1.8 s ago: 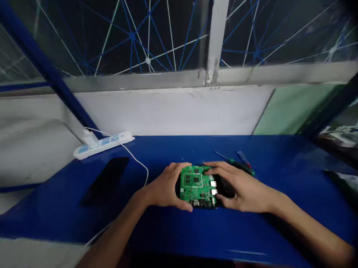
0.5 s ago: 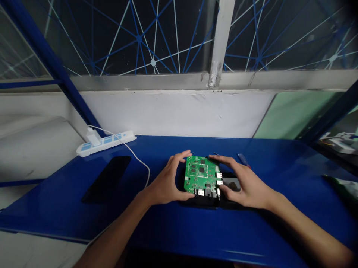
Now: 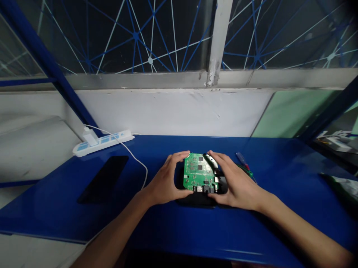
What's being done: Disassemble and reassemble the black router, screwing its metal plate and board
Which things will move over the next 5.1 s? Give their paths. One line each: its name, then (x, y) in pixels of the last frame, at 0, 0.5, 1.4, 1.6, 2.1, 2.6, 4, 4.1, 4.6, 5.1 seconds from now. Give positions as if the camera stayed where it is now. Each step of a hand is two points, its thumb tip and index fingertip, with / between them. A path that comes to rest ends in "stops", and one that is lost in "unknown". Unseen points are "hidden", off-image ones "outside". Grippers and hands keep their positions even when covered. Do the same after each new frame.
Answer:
left hand: (191, 191)/(190, 155) (192, 190)/(191, 157) (191, 191)/(193, 156) (192, 191)/(194, 158) (201, 191)/(213, 158) (212, 208)/(197, 150) (197, 187)/(196, 145) stops
right hand: (211, 193)/(209, 151) (213, 192)/(211, 150) (212, 192)/(212, 148) (211, 191)/(211, 149) (209, 193)/(211, 151) (206, 203)/(212, 149) (214, 187)/(218, 144) stops

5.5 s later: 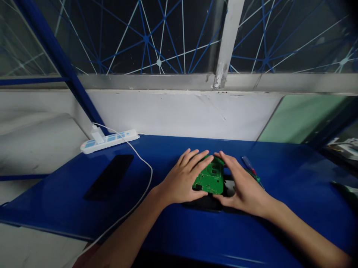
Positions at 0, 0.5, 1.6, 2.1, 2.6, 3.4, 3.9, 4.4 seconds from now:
green circuit board: (209, 176) (208, 175) (209, 172) (208, 173) (207, 171) (205, 177) (202, 186) (203, 188)
left hand: (208, 195)/(216, 158) (214, 200)/(207, 152) (207, 192)/(206, 150) (206, 192)/(207, 153) (205, 190)/(208, 154) (199, 210)/(192, 155) (192, 212)/(191, 163) (192, 215)/(194, 164)
right hand: (216, 193)/(220, 152) (214, 205)/(221, 152) (218, 190)/(222, 149) (217, 190)/(223, 149) (225, 189)/(220, 153) (224, 188)/(221, 150) (222, 196)/(214, 155) (223, 198)/(213, 158)

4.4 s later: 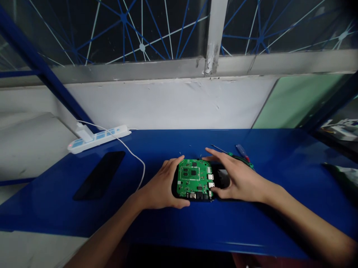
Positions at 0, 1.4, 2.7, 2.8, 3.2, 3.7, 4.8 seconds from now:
green circuit board: (195, 179) (194, 182) (197, 193) stops
black router cover with metal plate: (224, 182) (224, 182) (214, 166) (203, 160) (199, 166) (199, 165) (204, 163)
left hand: (186, 207)/(186, 156) (199, 206)/(192, 160) (204, 193)/(201, 142) (195, 183)/(187, 137) (192, 191)/(188, 149) (192, 187)/(188, 148) (202, 180)/(212, 150)
right hand: (216, 188)/(205, 149) (228, 148)/(228, 134) (223, 155)/(215, 143) (216, 168)/(214, 139) (211, 192)/(210, 142) (209, 188)/(214, 138) (209, 183)/(217, 140)

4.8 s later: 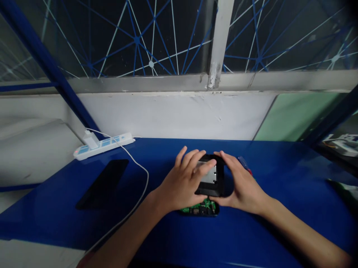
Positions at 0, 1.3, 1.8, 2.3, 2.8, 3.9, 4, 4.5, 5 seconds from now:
black router cover with metal plate: (207, 175) (204, 172) (205, 176) (206, 177) (206, 177) (200, 192) stops
left hand: (204, 192)/(215, 162) (204, 200)/(193, 148) (201, 198)/(202, 153) (202, 195)/(202, 161) (203, 199)/(203, 161) (199, 223)/(195, 174) (199, 224)/(196, 175) (202, 225)/(198, 177) (201, 209)/(195, 180)
right hand: (212, 195)/(220, 153) (213, 197)/(221, 148) (214, 199)/(219, 150) (214, 197)/(220, 151) (214, 202)/(220, 151) (205, 220)/(203, 163) (205, 222)/(203, 164) (207, 228)/(199, 170) (209, 228)/(201, 169)

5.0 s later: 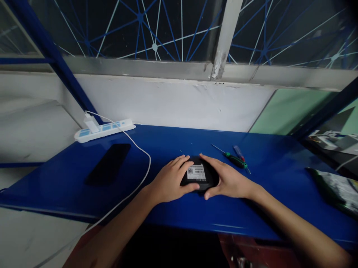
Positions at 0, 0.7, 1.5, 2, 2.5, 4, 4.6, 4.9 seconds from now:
screwdriver with clear blue and red handle: (239, 153) (239, 153) hidden hidden (236, 149) (214, 138) (225, 134) (227, 144)
left hand: (199, 187)/(194, 164) (197, 182)/(195, 165) (198, 186)/(196, 166) (198, 185)/(195, 163) (198, 185)/(195, 164) (200, 193)/(196, 166) (201, 197)/(195, 165) (200, 196)/(196, 166)
right hand: (205, 201)/(200, 155) (205, 200)/(200, 155) (232, 151)/(233, 147) (231, 153)/(234, 151) (237, 149)/(237, 159) (207, 138)/(218, 133) (222, 134)/(234, 127) (228, 140)/(236, 134)

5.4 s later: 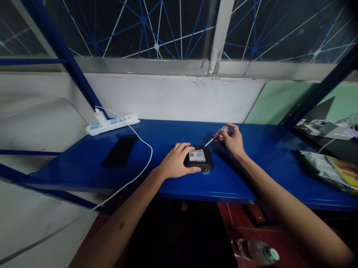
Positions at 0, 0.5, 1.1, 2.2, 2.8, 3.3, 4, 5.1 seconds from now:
screwdriver with clear blue and red handle: (219, 133) (219, 134) (221, 130) (201, 129) (222, 141) (219, 144) (223, 138) (221, 135)
right hand: (220, 129)/(225, 125) (220, 129)/(225, 124) (221, 128)/(229, 123) (202, 126)/(208, 122) (224, 134)/(226, 130) (221, 136)/(222, 133) (226, 132)/(232, 130) (225, 132)/(232, 130)

